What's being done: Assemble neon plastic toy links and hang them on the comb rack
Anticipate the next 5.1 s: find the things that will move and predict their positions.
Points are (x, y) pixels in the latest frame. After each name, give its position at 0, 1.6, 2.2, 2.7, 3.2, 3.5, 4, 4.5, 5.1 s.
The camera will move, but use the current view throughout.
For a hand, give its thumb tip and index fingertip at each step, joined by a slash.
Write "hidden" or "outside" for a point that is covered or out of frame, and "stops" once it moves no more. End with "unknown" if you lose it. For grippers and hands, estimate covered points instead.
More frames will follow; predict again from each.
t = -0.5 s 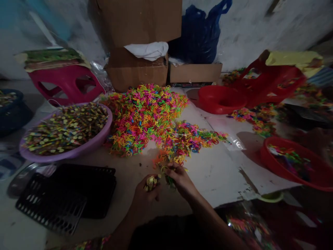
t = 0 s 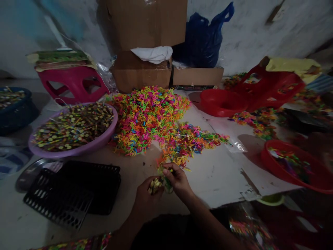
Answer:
bundle of yellow-tipped sticks: (155, 185) (143, 173) (135, 179) (142, 180) (144, 183) (149, 187) (142, 180) (139, 178) (128, 180)
small bunch of pink plastic links: hidden hidden (158, 169) (155, 169) (156, 170) (157, 171) (159, 164) (153, 170) (175, 149)
left hand: (162, 187)/(161, 181) (149, 172)/(145, 167) (143, 177)/(142, 180) (153, 179)/(151, 177) (155, 181)/(153, 184) (159, 188)/(157, 190) (151, 177)/(149, 178) (151, 175)/(152, 176) (142, 176)/(139, 177)
right hand: (163, 170)/(163, 169) (154, 141)/(153, 134) (168, 172)/(165, 169) (157, 167)/(161, 174) (156, 170)/(161, 180) (158, 170)/(162, 181) (158, 165)/(160, 165) (157, 170)/(158, 177) (176, 152)/(177, 151)

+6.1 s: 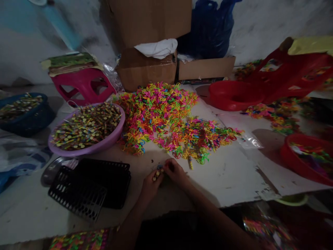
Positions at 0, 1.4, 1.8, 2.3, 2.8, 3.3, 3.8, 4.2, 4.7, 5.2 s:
bundle of yellow-tipped sticks: (157, 175) (142, 156) (143, 167) (152, 170) hidden hidden hidden hidden (151, 172) hidden
small bunch of multicolored plastic links: hidden hidden (157, 161) (164, 167) (165, 170) (164, 170) (165, 169) (167, 166) (166, 165) (162, 166)
left hand: (163, 173)/(163, 174) (144, 155)/(143, 152) (150, 162)/(151, 170) (158, 168)/(159, 175) (160, 169)/(164, 169) (158, 167)/(162, 174) (162, 172)/(165, 174) (169, 175)/(170, 170) (154, 172)/(151, 167) (160, 172)/(161, 170)
right hand: (164, 165)/(165, 164) (185, 153)/(182, 150) (167, 155)/(160, 158) (167, 168)/(169, 170) (167, 165)/(171, 172) (165, 167)/(172, 174) (165, 168)/(170, 175) (176, 161)/(178, 167) (163, 169)/(167, 169) (167, 164)/(170, 172)

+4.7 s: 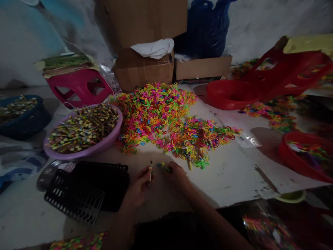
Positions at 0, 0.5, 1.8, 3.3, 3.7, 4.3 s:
left hand: (152, 174)/(150, 169) (158, 174)/(159, 172) (99, 140)/(97, 132) (151, 163)/(157, 163) (156, 166)/(157, 158) (150, 163)/(153, 165)
right hand: (162, 170)/(166, 171) (166, 165)/(169, 173) (171, 170)/(167, 166) (171, 160)/(170, 159) (162, 166)/(159, 165) (164, 164)/(164, 161)

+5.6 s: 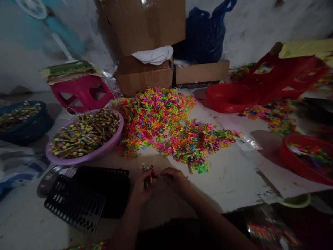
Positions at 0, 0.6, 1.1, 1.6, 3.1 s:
bundle of yellow-tipped sticks: (149, 174) (155, 183) (144, 178) (144, 182) (155, 199)
pink and yellow plastic links: hidden hidden (161, 171) (164, 174) (167, 194)
left hand: (151, 170)/(150, 168) (159, 182)/(155, 177) (152, 176)/(149, 173) (155, 178)/(156, 177) (165, 199)/(164, 195)
right hand: (163, 175)/(159, 174) (160, 149)/(157, 143) (169, 171)/(165, 170) (170, 174)/(166, 172) (167, 186)/(172, 196)

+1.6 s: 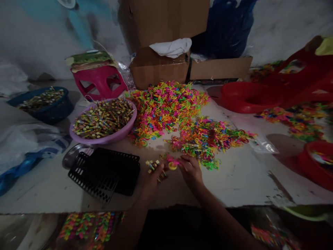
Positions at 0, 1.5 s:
bundle of yellow-tipped sticks: (154, 168) (163, 184)
pink and yellow plastic links: (173, 163) (175, 182)
left hand: (164, 165)/(165, 166) (173, 185)/(172, 182)
right hand: (178, 164)/(175, 162) (175, 174)/(179, 184)

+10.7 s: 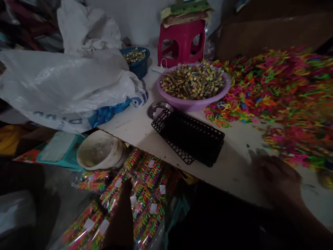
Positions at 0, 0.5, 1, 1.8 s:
bundle of yellow-tipped sticks: hidden hidden (287, 177) (253, 167)

